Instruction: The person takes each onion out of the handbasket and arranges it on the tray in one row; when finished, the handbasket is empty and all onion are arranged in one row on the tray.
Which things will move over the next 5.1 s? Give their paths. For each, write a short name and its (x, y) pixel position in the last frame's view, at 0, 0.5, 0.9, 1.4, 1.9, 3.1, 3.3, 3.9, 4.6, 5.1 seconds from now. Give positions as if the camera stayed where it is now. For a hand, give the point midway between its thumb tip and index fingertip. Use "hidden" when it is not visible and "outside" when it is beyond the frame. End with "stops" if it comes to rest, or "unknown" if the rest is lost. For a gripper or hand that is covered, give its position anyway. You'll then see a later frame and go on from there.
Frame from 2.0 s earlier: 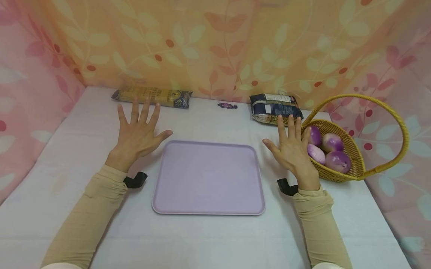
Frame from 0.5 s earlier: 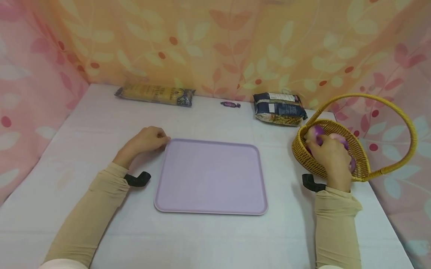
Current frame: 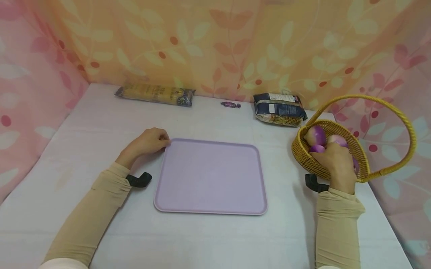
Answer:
purple and white onion: (319, 152) (322, 139) (297, 129) (249, 139) (219, 151) (169, 157) stops
right hand: (319, 152) (322, 140) (298, 126) (248, 139) (220, 152) (170, 162) (169, 163) (182, 153) (281, 126) (339, 136)

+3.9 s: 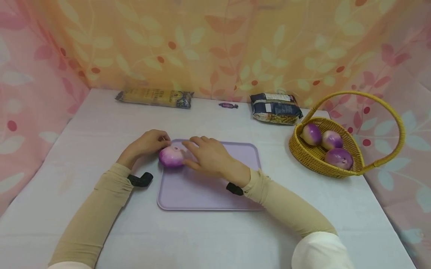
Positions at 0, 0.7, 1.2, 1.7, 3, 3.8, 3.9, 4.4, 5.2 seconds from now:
purple and white onion: (339, 159) (339, 159) (339, 159) hidden hidden (301, 121) (289, 121) (239, 138) (213, 151)
right hand: (183, 152) (278, 123) (334, 132) (333, 149) (341, 153) (305, 121) (293, 121) (241, 139) (215, 153)

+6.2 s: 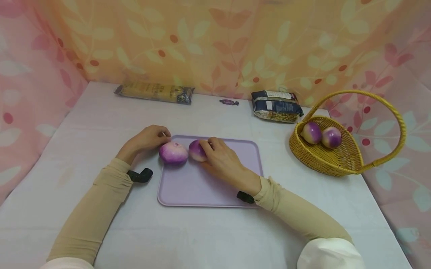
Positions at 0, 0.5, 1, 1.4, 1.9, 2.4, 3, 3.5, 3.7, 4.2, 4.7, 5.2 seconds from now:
purple and white onion: (331, 137) (331, 137) (331, 137) (331, 137) (331, 137) (331, 137) (331, 137) (331, 137) (331, 138) (331, 139) (332, 140) (333, 127)
right hand: (200, 152) (198, 153) (199, 154) (216, 140) (285, 110) (334, 107) (333, 119) (331, 130) (328, 134) (330, 137) (330, 137) (332, 123)

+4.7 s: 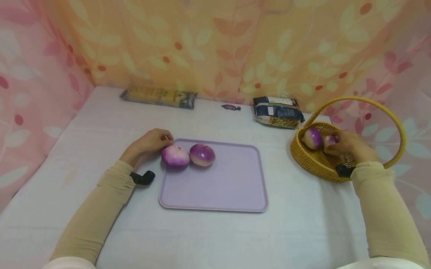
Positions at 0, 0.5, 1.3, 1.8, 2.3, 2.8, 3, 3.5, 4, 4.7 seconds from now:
purple and white onion: (332, 144) (333, 131) (273, 131) (242, 148) (233, 156) (228, 156) stops
right hand: (331, 142) (332, 128) (274, 130) (241, 150) (232, 158) (227, 159) (226, 159) (224, 159) stops

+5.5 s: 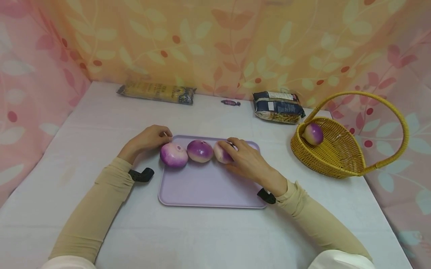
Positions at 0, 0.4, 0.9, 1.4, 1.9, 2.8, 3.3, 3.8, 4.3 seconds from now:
purple and white onion: (313, 134) (313, 134) (313, 134) (313, 134) (313, 134) (315, 135) (317, 137) (321, 139) (320, 125)
right hand: (222, 155) (222, 155) (253, 128) (306, 108) (326, 113) (310, 132) (312, 134) (321, 134) (320, 121)

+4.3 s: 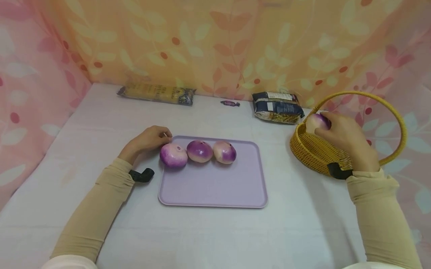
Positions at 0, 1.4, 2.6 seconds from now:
purple and white onion: (318, 124) (253, 152) hidden
right hand: (318, 121) (252, 154) unknown

